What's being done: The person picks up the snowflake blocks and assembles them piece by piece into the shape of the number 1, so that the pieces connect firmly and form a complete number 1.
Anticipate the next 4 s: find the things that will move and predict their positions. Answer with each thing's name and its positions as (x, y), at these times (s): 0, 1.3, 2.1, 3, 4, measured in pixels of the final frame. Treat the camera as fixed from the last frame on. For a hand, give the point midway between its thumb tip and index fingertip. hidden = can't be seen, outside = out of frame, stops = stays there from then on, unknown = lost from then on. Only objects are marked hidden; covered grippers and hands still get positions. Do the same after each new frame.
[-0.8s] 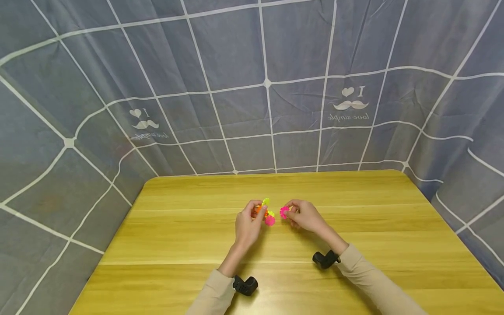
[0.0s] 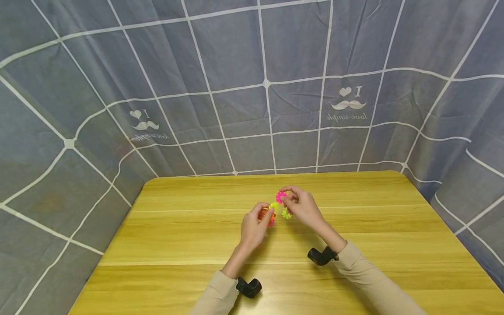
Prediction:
multicolored snowflake block chain: (268, 214) (270, 214) (274, 214) (262, 214) (252, 217)
pink snowflake block: (281, 197) (279, 197) (280, 195) (274, 203) (264, 205)
left hand: (271, 209) (273, 209) (274, 207) (267, 211) (260, 211)
right hand: (278, 195) (277, 196) (279, 194) (273, 198) (283, 212)

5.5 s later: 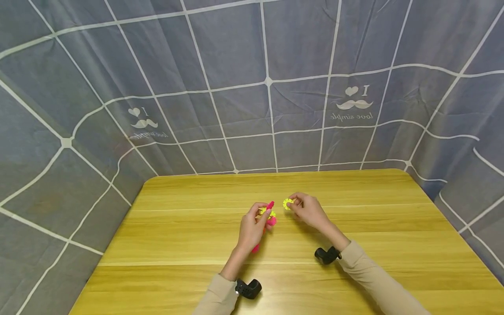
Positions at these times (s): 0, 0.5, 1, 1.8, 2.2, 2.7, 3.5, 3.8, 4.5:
multicolored snowflake block chain: (261, 214) (264, 214) (265, 215) (267, 215) (271, 213) (271, 214) (260, 218) (255, 219) (249, 215)
pink snowflake block: (270, 206) (272, 207) (274, 208) (276, 207) (278, 206) (277, 207) (268, 210) (262, 212) (255, 207)
yellow snowflake block: (287, 204) (283, 199) (281, 199) (282, 199) (283, 198) (281, 200) (272, 204) (268, 204) (260, 200)
left hand: (268, 209) (271, 210) (273, 210) (275, 210) (277, 208) (276, 209) (267, 211) (264, 208) (257, 204)
right hand: (286, 203) (281, 196) (278, 195) (278, 196) (279, 195) (279, 196) (273, 200) (272, 199) (270, 218)

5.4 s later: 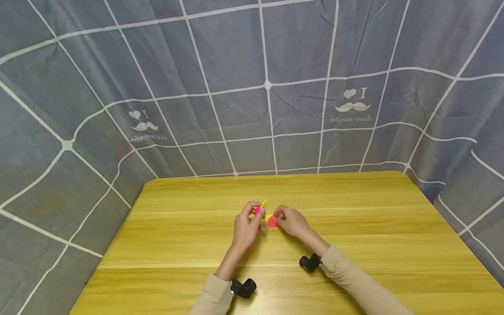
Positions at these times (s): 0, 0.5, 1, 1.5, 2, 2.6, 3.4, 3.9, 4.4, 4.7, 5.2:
multicolored snowflake block chain: (252, 218) (255, 217) (256, 217) (258, 217) (259, 217) (260, 218) (260, 218) (258, 217) (249, 253) (246, 255) (239, 254)
pink snowflake block: (272, 221) (277, 214) (281, 200) (278, 195) (278, 198) (276, 201) (277, 199) (276, 199) (273, 203) (270, 204) (261, 200)
right hand: (272, 220) (275, 211) (279, 196) (277, 192) (275, 195) (273, 198) (274, 197) (275, 198) (275, 200) stops

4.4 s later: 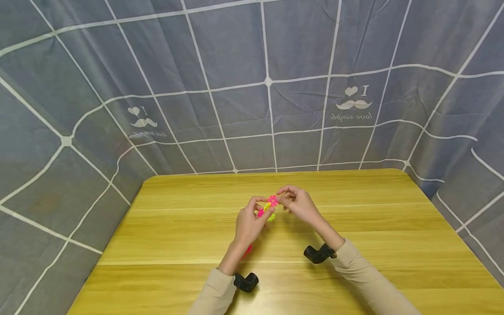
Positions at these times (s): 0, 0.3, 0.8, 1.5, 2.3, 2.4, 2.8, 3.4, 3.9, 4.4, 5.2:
multicolored snowflake block chain: (249, 249) (246, 252) (239, 250) (242, 240) (238, 254) (238, 254) (239, 257) (242, 257) (243, 258) hidden hidden
pink snowflake block: (261, 213) (259, 214) (250, 211) hidden hidden hidden hidden hidden hidden hidden hidden
yellow snowflake block: (267, 207) (264, 207) (255, 204) (252, 202) (256, 203) (257, 203) (260, 205) (263, 207) stops
pink snowflake block: (273, 200) (270, 202) (262, 197) (259, 196) (261, 195) (263, 196) (265, 198) (269, 199) stops
yellow snowflake block: (272, 217) (272, 217) (272, 217) (269, 215) (274, 211) (275, 209) (277, 194) (276, 189) (276, 191) (277, 194) (276, 196)
left hand: (269, 204) (266, 206) (258, 203) (256, 200) (258, 199) (259, 200) (261, 201) (266, 203) (268, 203) stops
right hand: (275, 198) (272, 199) (272, 198) (267, 213) (271, 210) (272, 206) (275, 191) (273, 185) (272, 188) (274, 191) (274, 192)

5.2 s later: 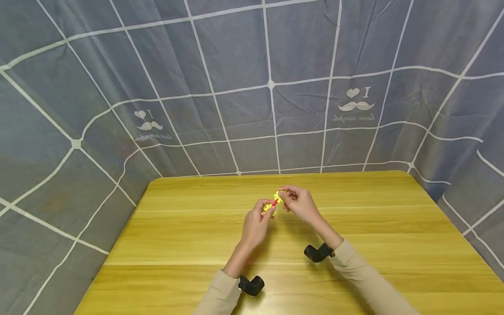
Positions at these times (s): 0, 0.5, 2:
multicolored snowflake block chain: hidden (270, 244) (285, 230)
yellow snowflake block: (269, 208) (281, 209) (284, 200)
pink snowflake block: (274, 203) (285, 202) (285, 193)
yellow snowflake block: (279, 197) (287, 195) (285, 186)
left hand: (273, 205) (277, 212) (279, 216)
right hand: (276, 193) (284, 191) (287, 187)

